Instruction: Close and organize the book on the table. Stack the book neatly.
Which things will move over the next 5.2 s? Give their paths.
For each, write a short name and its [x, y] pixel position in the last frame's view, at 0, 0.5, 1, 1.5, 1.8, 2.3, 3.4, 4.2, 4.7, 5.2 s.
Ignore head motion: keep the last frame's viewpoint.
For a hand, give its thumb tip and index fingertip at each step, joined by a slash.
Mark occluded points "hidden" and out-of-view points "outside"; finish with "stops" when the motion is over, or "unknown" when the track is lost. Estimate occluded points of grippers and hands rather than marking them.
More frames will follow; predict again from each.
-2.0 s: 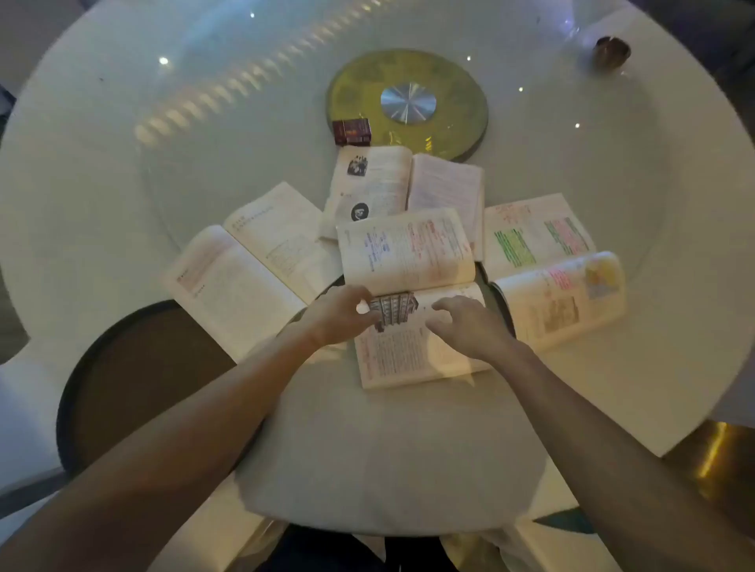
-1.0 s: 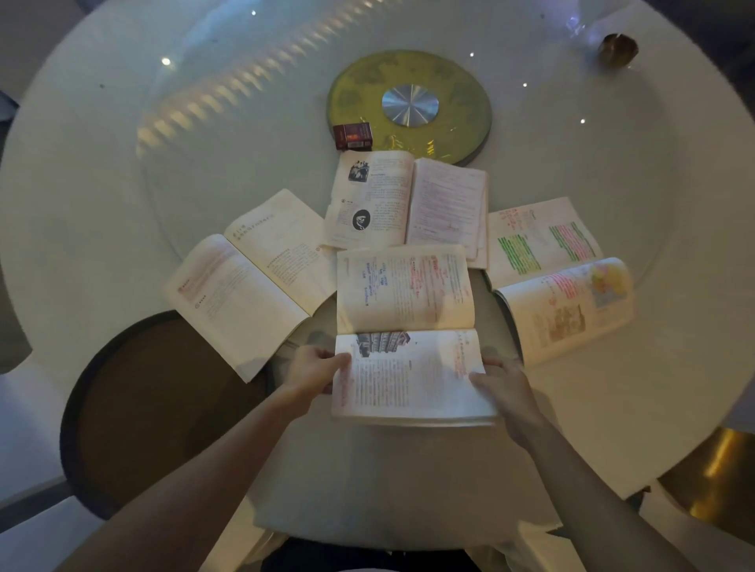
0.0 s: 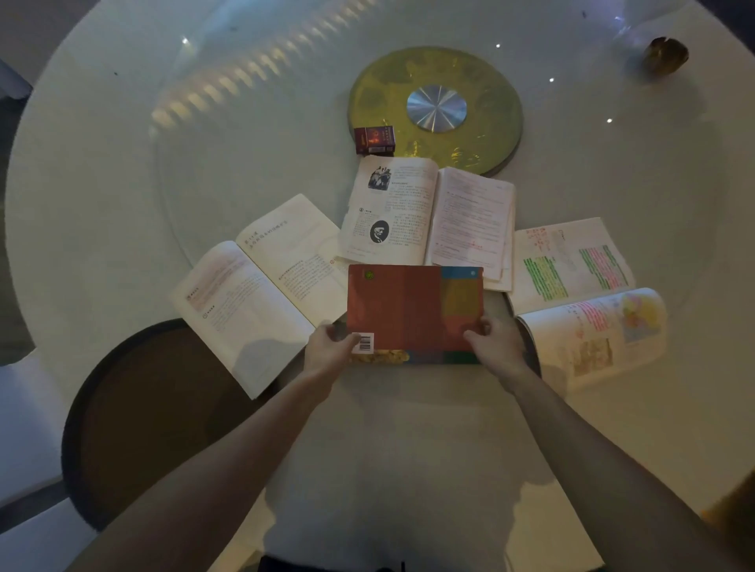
Chinese history textbook with red and gold cover: [415, 314] [418, 318] [429, 326] [435, 331] [437, 348] [423, 371] [395, 360] stops
world history textbook with tan and pink cover: [267, 289] [267, 289] [267, 289] [267, 289] [267, 289] [267, 289] [267, 289] [259, 295] [217, 304] [237, 314]
left hand: [358, 332]/[345, 329] [364, 323]/[356, 327] [358, 299]/[356, 287] [374, 350]/[384, 350] [379, 379]/[383, 388] [378, 382]/[378, 378] [225, 307]/[206, 318] [175, 307]/[173, 305] [209, 266]/[211, 260] [202, 310]/[180, 303]
right hand: [468, 329]/[472, 322] [467, 344]/[471, 331] [523, 341]/[489, 340] [439, 348]/[437, 366] [437, 372]/[436, 357] [463, 374]/[455, 365] [312, 265]/[325, 250] [303, 242]/[323, 233] [306, 290]/[310, 297] [299, 318]/[293, 331]

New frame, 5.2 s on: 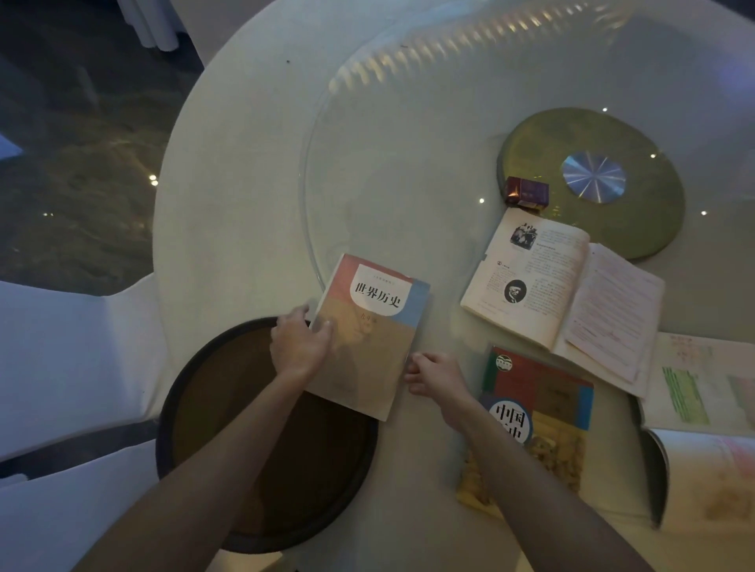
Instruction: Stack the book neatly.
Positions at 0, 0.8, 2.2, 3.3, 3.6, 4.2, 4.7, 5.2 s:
world history textbook with tan and pink cover: [363, 336] [413, 339] [538, 448] stops
Chinese history textbook with horse chariot cover: [705, 432] [705, 432] [705, 432] [686, 486] [691, 484] [653, 456] [665, 486] [688, 520]
left hand: [332, 321]/[307, 304] [395, 322]/[399, 318] [625, 431]/[603, 414] [660, 497]/[648, 499] [671, 447]/[665, 460] [678, 504]/[647, 500] [680, 507]/[652, 494] [650, 552]/[684, 522]
right hand: [417, 356]/[407, 368] [448, 370]/[429, 370] [705, 479]/[695, 483] outside outside [737, 472]/[748, 443] [747, 549]/outside outside

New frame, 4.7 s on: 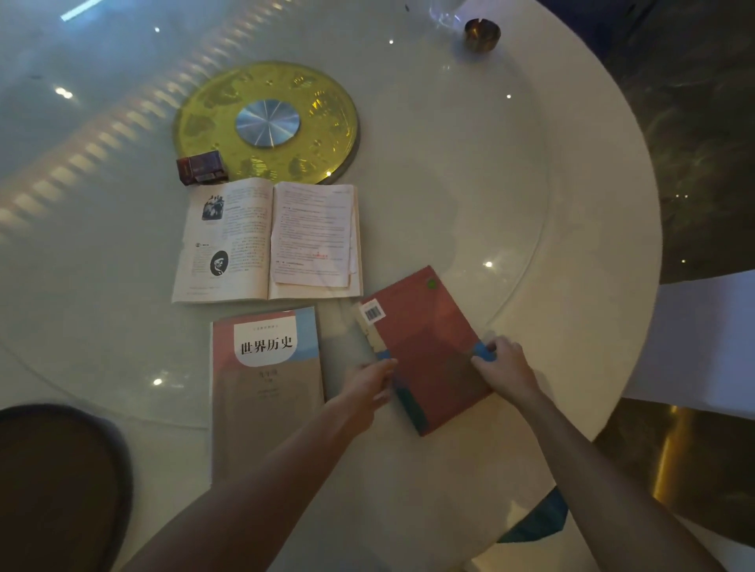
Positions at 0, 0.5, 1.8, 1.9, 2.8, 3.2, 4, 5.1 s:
Chinese history textbook with horse chariot cover: [426, 349] [419, 372] [278, 389] [276, 390] [275, 400] stops
world history textbook with warship cover: [270, 241] [270, 241] [270, 241] [270, 241] [270, 241] [271, 241] [288, 231] [272, 281]
left hand: [397, 366]/[391, 367] [372, 420]/[386, 380] [210, 386]/[213, 390] [213, 399]/[215, 396] [192, 315]/[175, 309] [196, 270]/[177, 273] [245, 228]/[247, 229] [221, 305]/[221, 285]
right hand: [475, 363]/[487, 356] [464, 397]/[455, 355] [304, 361]/[307, 355] [304, 365]/[304, 359] [335, 288]/[350, 289] [343, 248]/[352, 255] [336, 255]/[330, 246] [316, 283]/[306, 283]

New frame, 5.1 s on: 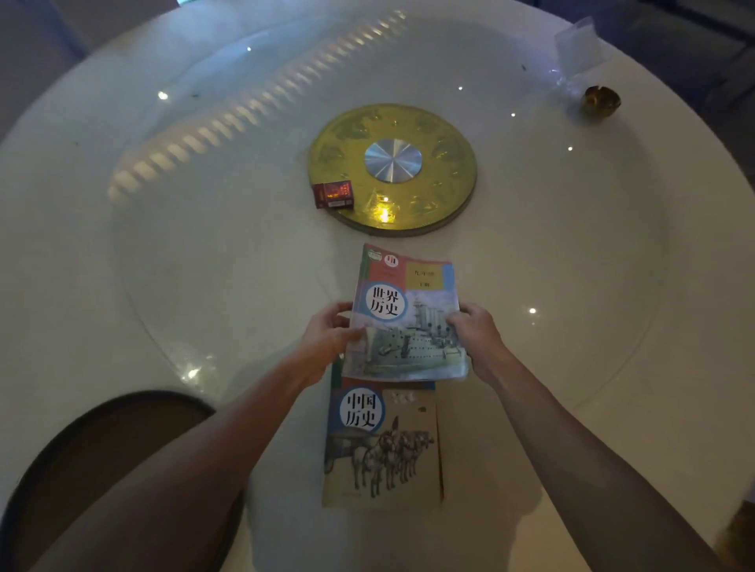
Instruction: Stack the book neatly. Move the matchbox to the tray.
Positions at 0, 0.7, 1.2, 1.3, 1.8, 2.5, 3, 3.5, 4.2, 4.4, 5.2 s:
world history textbook with warship cover: [406, 315] [387, 429] [385, 437] [384, 434] [380, 425] [382, 364] [377, 362] stops
small red matchbox: [334, 195] [334, 195] [334, 195] [334, 195] [334, 195] [334, 195] [334, 195] [334, 195] [334, 195] [325, 191] [321, 213]
left hand: [363, 331]/[359, 311] [335, 450]/[337, 434] [333, 453]/[341, 452] [335, 452]/[341, 451] [335, 440]/[342, 435] [347, 382]/[348, 384] [336, 377]/[340, 371] [319, 267]/[309, 263] [322, 217]/[307, 202] [323, 215]/[315, 208] [315, 220]/[315, 220]
right hand: [450, 324]/[439, 322] [434, 430]/[432, 424] [433, 441]/[427, 449] [434, 439]/[429, 448] [430, 431]/[426, 428] [429, 371]/[426, 379] [426, 367]/[425, 381] [392, 259]/[400, 247] [348, 212]/[348, 193] [341, 214]/[339, 200] [330, 219]/[332, 218]

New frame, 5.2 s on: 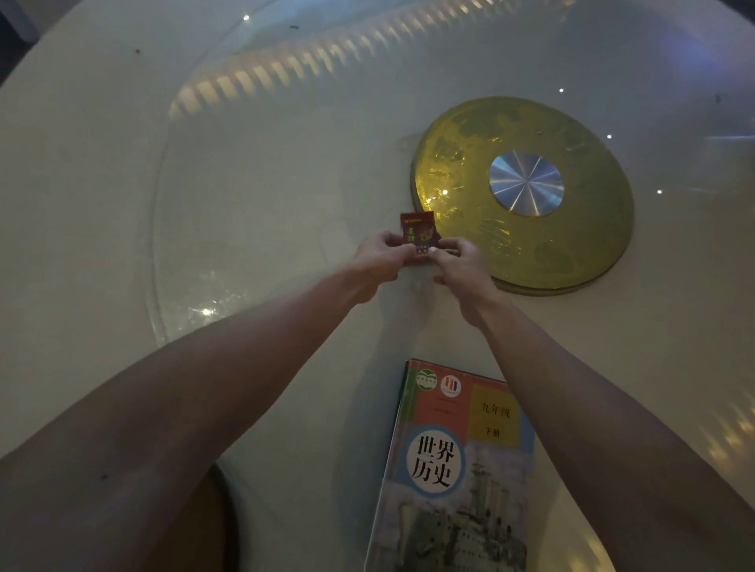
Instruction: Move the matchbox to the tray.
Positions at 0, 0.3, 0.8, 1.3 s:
small red matchbox: [419, 233] [371, 282] [215, 411] [134, 526]
left hand: [415, 247]/[412, 245] [354, 292]/[348, 285] [166, 441]/[178, 413] [71, 554]/[91, 521]
right hand: [433, 250]/[434, 247] [382, 300]/[381, 292] [216, 441]/[225, 434] [118, 567]/[139, 546]

